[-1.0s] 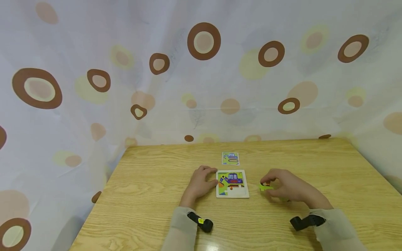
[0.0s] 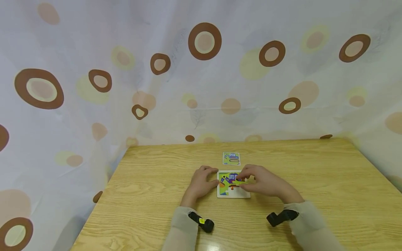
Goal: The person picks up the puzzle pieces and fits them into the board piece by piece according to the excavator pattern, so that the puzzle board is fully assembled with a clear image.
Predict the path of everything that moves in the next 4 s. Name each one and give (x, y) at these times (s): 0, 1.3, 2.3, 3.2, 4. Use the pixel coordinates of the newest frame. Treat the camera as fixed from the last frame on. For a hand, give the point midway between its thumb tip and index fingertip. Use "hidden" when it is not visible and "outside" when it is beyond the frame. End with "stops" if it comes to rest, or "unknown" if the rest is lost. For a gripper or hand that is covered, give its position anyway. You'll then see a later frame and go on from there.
green puzzle piece with excavator track section: (239, 183) (232, 189) stops
right hand: (240, 181) (233, 189) (234, 189) (237, 187) (252, 181)

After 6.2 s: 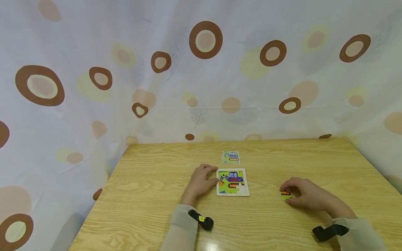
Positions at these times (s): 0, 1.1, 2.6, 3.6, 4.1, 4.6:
green corner puzzle piece with red track end: (286, 195) (268, 188) (242, 184) (242, 187) (241, 187) hidden
right hand: (283, 192) (267, 186) (242, 183) (241, 187) (241, 187) unknown

